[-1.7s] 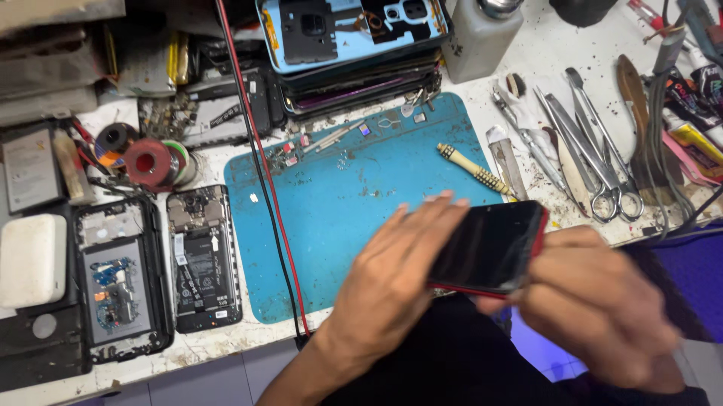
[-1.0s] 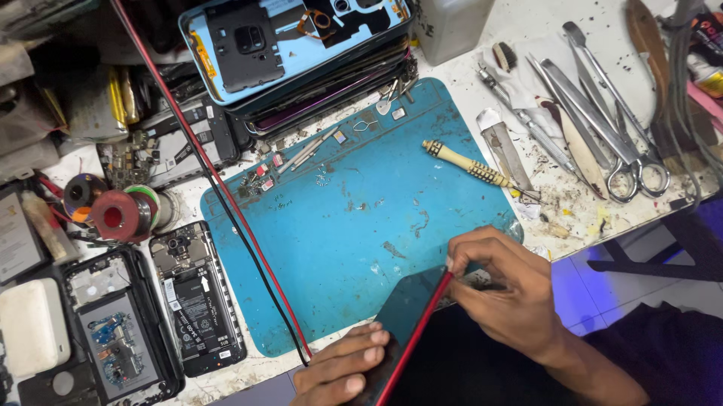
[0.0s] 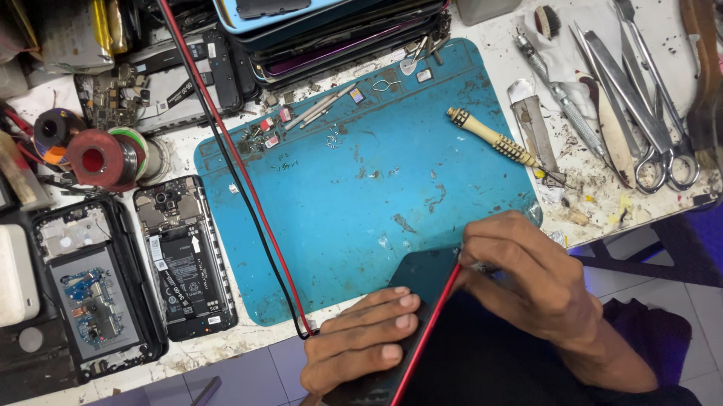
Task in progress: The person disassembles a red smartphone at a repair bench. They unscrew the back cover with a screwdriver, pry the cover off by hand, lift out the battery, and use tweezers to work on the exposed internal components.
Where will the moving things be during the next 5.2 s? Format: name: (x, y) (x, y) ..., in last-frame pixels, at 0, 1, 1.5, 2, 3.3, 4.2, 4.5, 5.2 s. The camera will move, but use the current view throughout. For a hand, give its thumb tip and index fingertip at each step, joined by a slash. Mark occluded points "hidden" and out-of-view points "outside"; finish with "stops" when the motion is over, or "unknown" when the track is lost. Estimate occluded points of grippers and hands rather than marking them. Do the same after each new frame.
Oppo smartphone body with screen and battery: (404, 333) (403, 336) (409, 339) (409, 339) (422, 319) (455, 297) (460, 283) (468, 275)
red phone frame with metal plate: (420, 335) (420, 341) (422, 342) (419, 344) (427, 326) (459, 303) (465, 289) (472, 281)
left hand: (384, 391)/(400, 349) (392, 366)/(410, 342) (417, 371)/(418, 333) (433, 360)/(422, 320) (456, 346)/(443, 294) (487, 314)/(490, 263) (498, 308)/(494, 254) (509, 300)/(503, 239)
right hand: (459, 264)/(468, 248) (455, 270)/(461, 268) (445, 325)/(463, 292) (430, 346)/(447, 331) (468, 304)/(491, 317) (533, 268)/(547, 285) (546, 275)/(547, 279) (508, 305)/(504, 301)

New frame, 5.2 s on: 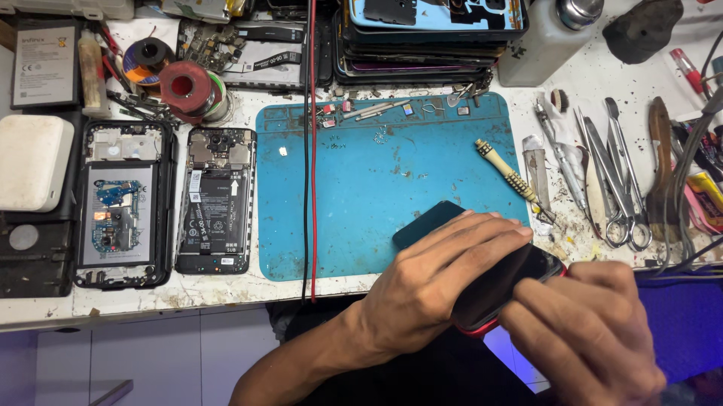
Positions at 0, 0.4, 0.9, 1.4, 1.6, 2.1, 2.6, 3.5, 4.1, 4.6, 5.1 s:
Oppo smartphone body with screen and battery: (474, 265) (466, 256) (473, 259) (480, 243) (418, 194) (355, 210) (344, 224) (345, 227) (343, 227) (337, 231) (294, 233)
red phone frame with metal plate: (477, 271) (471, 264) (492, 256) (506, 237) (443, 169) (366, 195) (360, 205) (387, 193) (400, 179) (408, 174) (428, 158)
left hand: (503, 295)/(513, 234) (454, 268)/(507, 222) (434, 266)/(503, 219) (440, 262)/(501, 203) (444, 212)/(437, 159) (293, 188)/(358, 157) (305, 215)/(341, 178) (302, 218)/(343, 187) (304, 225)/(337, 200) (300, 223)/(333, 199) (299, 232)/(289, 193)
right hand: (502, 299)/(505, 285) (525, 252)/(539, 266) (502, 260)/(543, 258) (512, 251)/(551, 257) (509, 241)/(576, 226) (395, 293)/(421, 231) (403, 306)/(419, 243) (440, 273)/(441, 236) (462, 238)/(460, 221) (474, 216)/(477, 200) (487, 194)/(489, 179)

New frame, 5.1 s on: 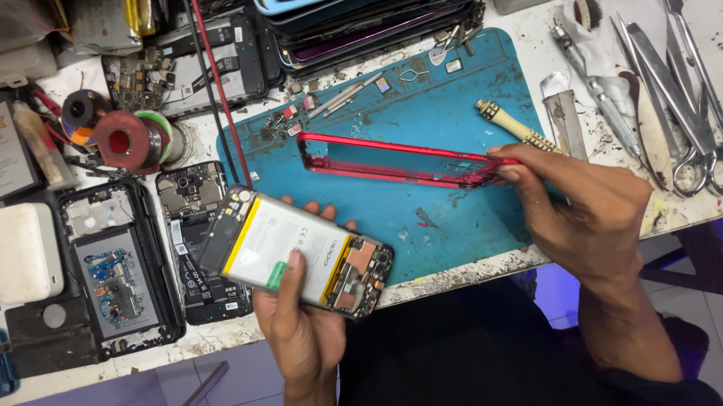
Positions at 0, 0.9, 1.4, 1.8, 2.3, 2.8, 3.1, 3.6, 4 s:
Oppo smartphone body with screen and battery: (296, 253) (303, 267) (306, 263) (288, 257) (281, 260) (285, 265) (295, 279) stops
red phone frame with metal plate: (407, 161) (403, 187) (402, 209) stops
left hand: (298, 255)/(283, 208) (300, 267)/(309, 220) (301, 260)/(310, 212) (283, 253)/(292, 205) (270, 251)/(282, 205) (271, 257)/(287, 209) (288, 270)/(298, 219) (292, 273)/(306, 224) (294, 268)/(312, 223)
right hand: (503, 163)/(503, 145) (482, 134)/(470, 112) (459, 138)/(459, 126) (504, 130)/(497, 120) (436, 243)/(437, 227) (470, 241)/(479, 228) (478, 172)/(490, 159) (427, 165)/(433, 146) (439, 150)/(442, 131)

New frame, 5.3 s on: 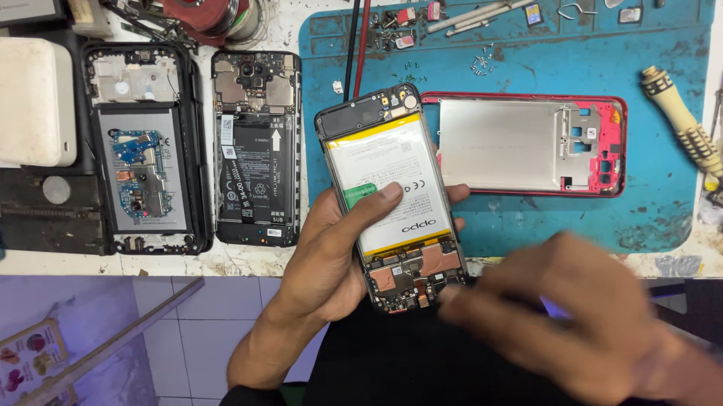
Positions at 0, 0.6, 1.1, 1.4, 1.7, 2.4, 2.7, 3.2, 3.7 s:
Oppo smartphone body with screen and battery: (392, 201) (374, 206) (369, 241) (365, 242) (361, 247) (369, 241) (372, 233) (384, 224) (447, 203)
red phone frame with metal plate: (523, 145) (523, 145) (523, 145) (523, 145) (523, 145) (523, 145) (523, 145) (585, 140) (719, 36)
small red side button: hidden hidden (545, 109) (545, 109) (544, 115) (532, 140) (532, 140) hidden hidden
left hand: (391, 186)/(432, 160) (377, 196)/(404, 161) (379, 233)/(402, 194) (378, 239)/(400, 201) (371, 246)/(393, 209) (377, 235)/(400, 199) (377, 222)/(403, 190) (381, 212)/(399, 149) (398, 156)/(473, 134)
right hand: (483, 327)/(459, 299) (426, 334)/(406, 319) (530, 206)/(525, 174) (590, 127)/(583, 99) (551, 131)/(571, 105) (592, 170)/(583, 148) (549, 241)/(579, 119) (626, 206)/(699, 70) outside

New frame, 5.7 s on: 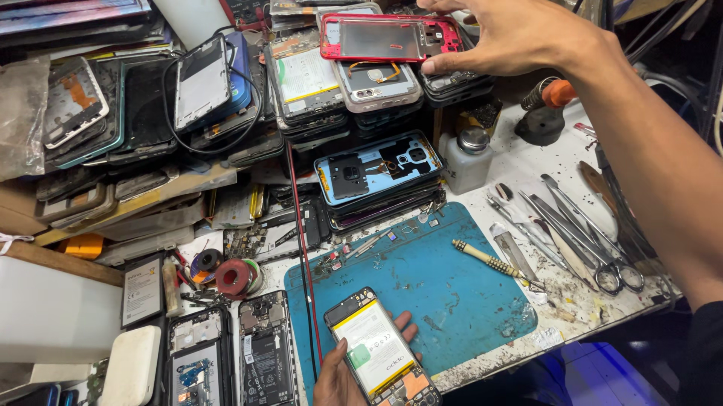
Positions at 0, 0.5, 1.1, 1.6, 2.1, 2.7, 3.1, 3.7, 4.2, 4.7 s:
Oppo smartphone body with screen and battery: (381, 355) (388, 347) (393, 325) (434, 335) (441, 349) (451, 361) (438, 328) (403, 348) (400, 375) (392, 374)
left hand: (344, 334)/(369, 303) (380, 340)/(388, 301) (277, 374)/(358, 296) (363, 392)/(441, 366) (444, 396)/(463, 369) outside/(454, 366) outside/(405, 348) (425, 373)/(432, 354) (409, 383)/(428, 380) (418, 393)/(428, 377)
right hand: (430, 72)/(440, 4) (490, 313)/(463, 253) (470, 329)/(455, 265) (448, 291)/(442, 227) (475, 337)/(463, 265) (497, 382)/(485, 311) (485, 360)/(487, 288) (465, 374)/(457, 345) (435, 368)/(421, 357) (433, 377)/(430, 379)

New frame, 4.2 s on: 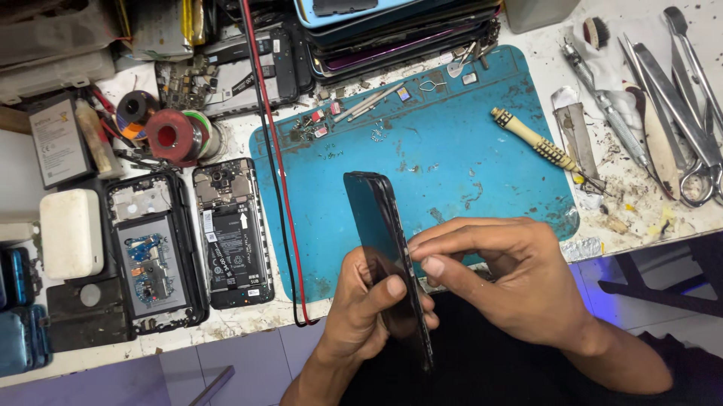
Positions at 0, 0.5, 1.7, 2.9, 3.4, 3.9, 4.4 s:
Oppo smartphone body with screen and battery: (390, 265) (381, 269) (380, 267) (375, 271) (358, 284) (448, 241) (443, 258)
left hand: (399, 277)/(420, 270) (409, 295)/(423, 272) (403, 287)/(416, 271) (400, 295)/(411, 283) (341, 310)/(393, 273) (419, 297)/(449, 259) (428, 288)/(425, 241)
right hand: (434, 267)/(418, 253) (430, 280)/(426, 280) (423, 275)/(425, 280) (419, 281)/(414, 279) (419, 271)/(414, 227) (468, 234)/(499, 116) (477, 256)/(494, 142)

